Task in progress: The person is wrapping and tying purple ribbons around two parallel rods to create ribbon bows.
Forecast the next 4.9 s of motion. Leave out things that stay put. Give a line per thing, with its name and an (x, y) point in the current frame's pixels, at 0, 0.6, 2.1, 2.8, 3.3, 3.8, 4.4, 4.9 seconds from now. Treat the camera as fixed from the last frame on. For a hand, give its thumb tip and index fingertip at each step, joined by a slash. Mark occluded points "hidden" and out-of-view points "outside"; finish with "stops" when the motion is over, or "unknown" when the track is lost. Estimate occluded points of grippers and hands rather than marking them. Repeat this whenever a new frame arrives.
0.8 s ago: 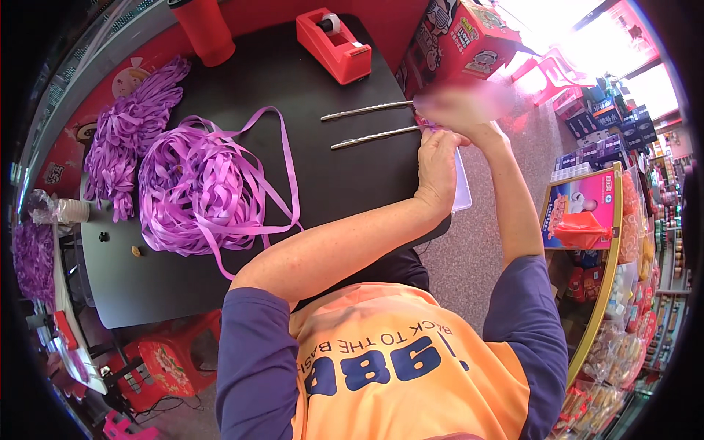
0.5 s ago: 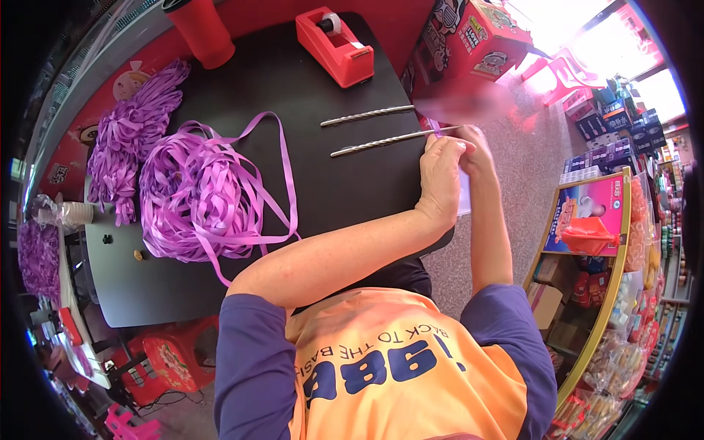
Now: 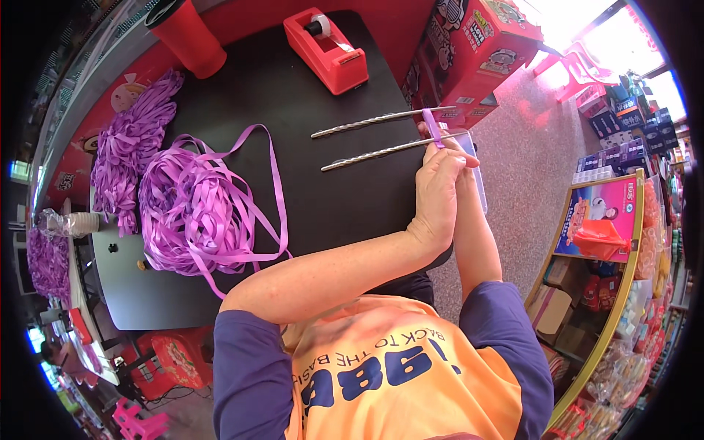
left hand: (457, 162)/(474, 166) (454, 160)/(470, 153) (452, 154)/(441, 136) (446, 154)/(438, 135) (435, 158)/(432, 139) stops
right hand: (439, 130)/(429, 128) (457, 116)/(448, 124) (427, 125)/(421, 124) (448, 114)/(432, 118) (431, 125)/(419, 126) (434, 126)/(423, 127) (426, 138)/(419, 125) (425, 135)/(420, 129)

